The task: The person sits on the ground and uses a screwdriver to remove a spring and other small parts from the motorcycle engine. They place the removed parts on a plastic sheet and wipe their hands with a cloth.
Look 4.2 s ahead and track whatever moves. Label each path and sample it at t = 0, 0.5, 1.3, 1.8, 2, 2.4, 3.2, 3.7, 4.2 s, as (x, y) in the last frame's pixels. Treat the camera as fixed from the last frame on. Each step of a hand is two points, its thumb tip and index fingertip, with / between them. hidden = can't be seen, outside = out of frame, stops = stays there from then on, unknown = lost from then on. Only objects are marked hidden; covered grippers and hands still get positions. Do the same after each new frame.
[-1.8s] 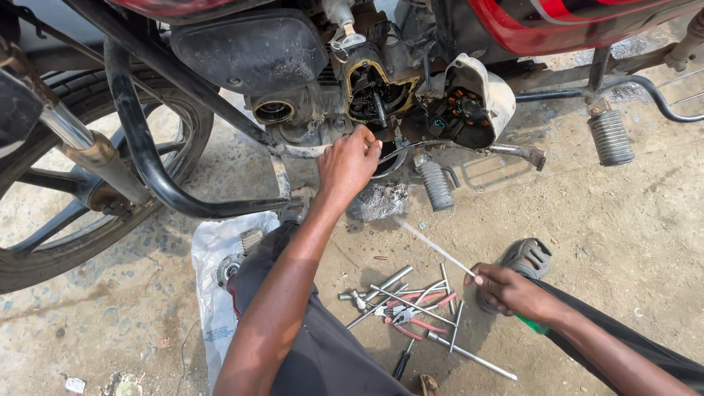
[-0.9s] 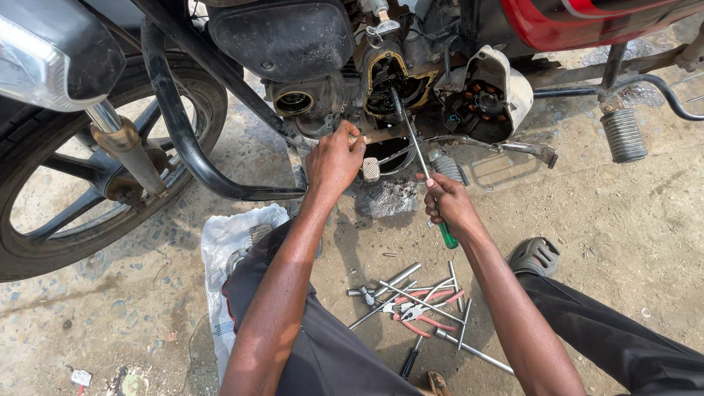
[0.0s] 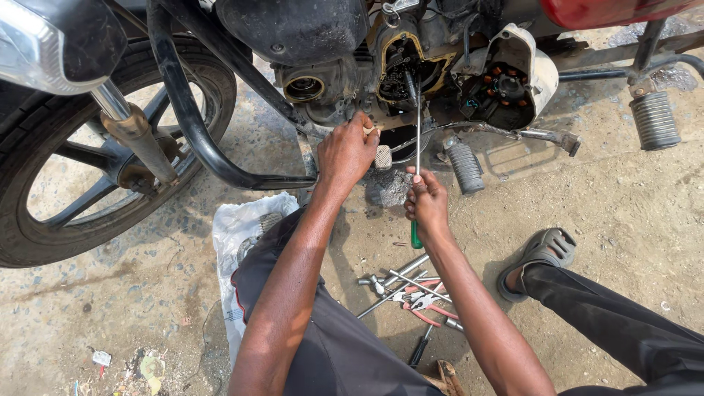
long screwdriver with green handle: (418, 165) (431, 161) (433, 169) (434, 156) (429, 172) (419, 157) (414, 152) (428, 170) (427, 191)
left hand: (375, 135)/(366, 127) (375, 132)/(379, 101) (379, 118)/(390, 70) (389, 115)/(387, 66) (388, 117)/(393, 62) (390, 119)/(392, 63) (402, 116)/(394, 71) (403, 99)/(402, 91) (429, 99)/(411, 76)
right hand: (415, 179)/(408, 171) (430, 172)/(421, 164) (432, 173)/(423, 172) (434, 169)/(424, 165) (429, 174)/(419, 172) (417, 171)/(410, 163) (410, 166)/(405, 163) (418, 199)/(414, 194) (422, 212)/(417, 209)

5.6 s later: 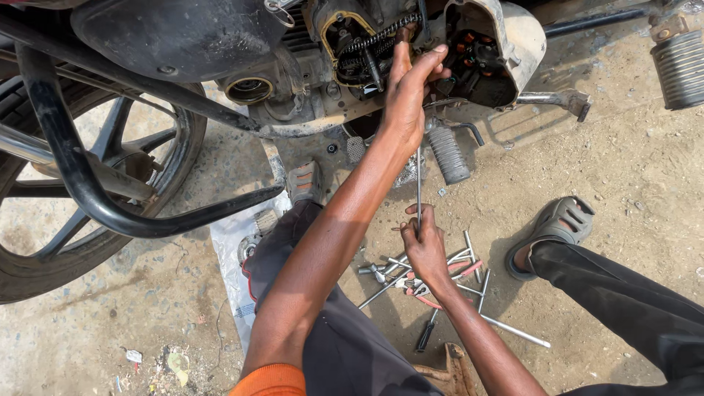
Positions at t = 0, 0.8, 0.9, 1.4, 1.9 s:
long screwdriver with green handle: (419, 204) (374, 234) (376, 231) (379, 239) (376, 240)
black metal timing chain: (380, 35) (380, 54) (375, 54) (375, 63) (369, 55)
left hand: (435, 56)/(402, 33) (411, 50)/(411, 48) (403, 58)/(401, 55) (414, 98)/(398, 92) (410, 89)/(383, 63)
right hand: (406, 225)/(409, 212) (396, 281)/(392, 258) (399, 280)/(394, 258) (398, 282)/(395, 261) (398, 284)/(394, 263)

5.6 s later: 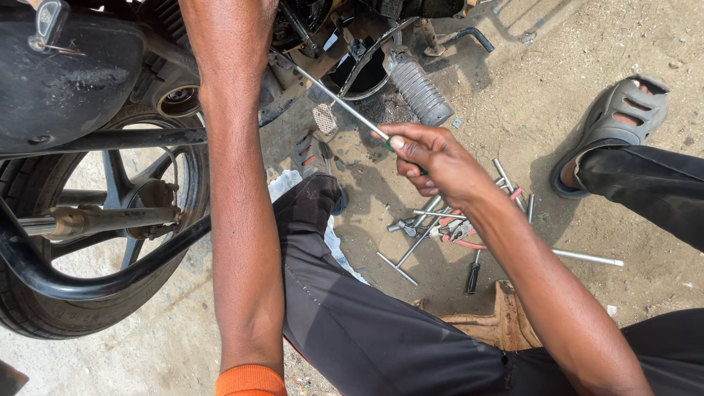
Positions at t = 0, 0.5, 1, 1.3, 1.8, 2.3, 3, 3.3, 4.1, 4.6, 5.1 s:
long screwdriver with green handle: (363, 120) (353, 117) (333, 145) (296, 169) (297, 156) (285, 169) (347, 123) (360, 125) (337, 152) (290, 168) (307, 147)
right hand: (396, 146)/(377, 135) (387, 151)/(367, 139) (350, 167)/(324, 150) (305, 195)/(292, 169) (298, 192)/(298, 163) (283, 196)/(280, 170) (379, 169)/(368, 146) (386, 169)/(380, 143) (338, 184)/(334, 148) (296, 197)/(293, 169) (311, 181)/(306, 158)

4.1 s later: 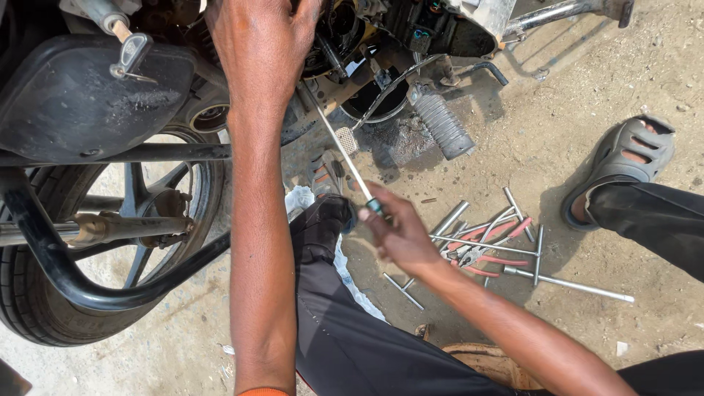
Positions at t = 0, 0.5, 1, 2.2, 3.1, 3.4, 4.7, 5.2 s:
long screwdriver with green handle: (356, 176) (306, 188) (324, 168) (425, 73) (400, 126) (397, 133) (367, 179) (320, 188)
left hand: outside/(293, 18) (314, 9)/outside (301, 17)/(283, 10) (291, 3)/(292, 15) unknown
right hand: (356, 208)/(353, 172) (311, 218)/(309, 189) (326, 201)/(322, 178) (471, 98)/(448, 68) (435, 151)/(418, 130) (434, 147)/(412, 141) (375, 181)/(354, 161) (324, 220)/(317, 205)

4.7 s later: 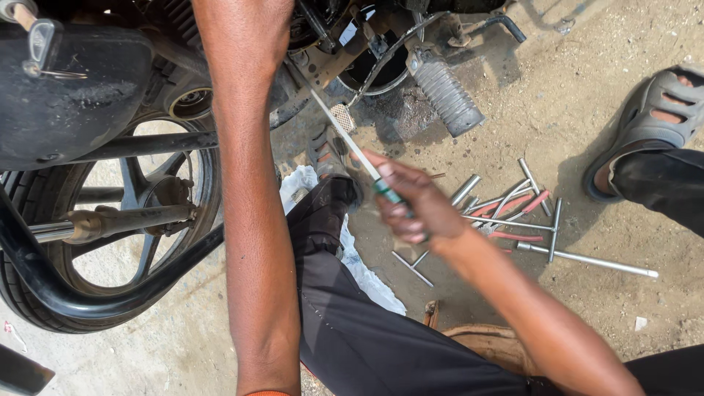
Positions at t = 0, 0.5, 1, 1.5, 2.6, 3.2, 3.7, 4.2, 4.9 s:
long screwdriver with green handle: (364, 161) (319, 171) (363, 142) (327, 163) (283, 169) (297, 167) (406, 95) (292, 147) (338, 139)
right hand: (373, 163)/(350, 140) (322, 205)/(314, 189) (365, 183)/(348, 161) (324, 196)/(310, 185) (279, 198)/(272, 215) (279, 185)/(277, 209) (405, 121)/(417, 135) (283, 170)/(271, 178) (323, 155)/(321, 176)

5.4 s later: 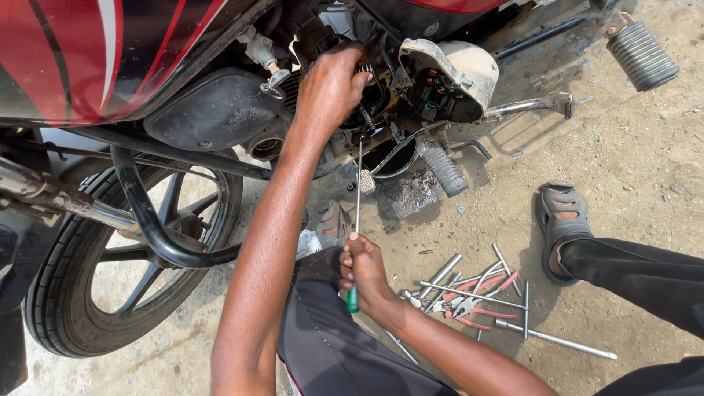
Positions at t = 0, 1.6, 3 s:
long screwdriver with green handle: (357, 225) (485, 298) (482, 256)
black metal timing chain: (364, 69) (417, 243) (578, 315)
left hand: (370, 78)/(362, 63) (428, 238)/(432, 224) (370, 309)/(362, 296)
right hand: (355, 236)/(350, 252) (520, 311)/(526, 293) (571, 317)/(586, 324)

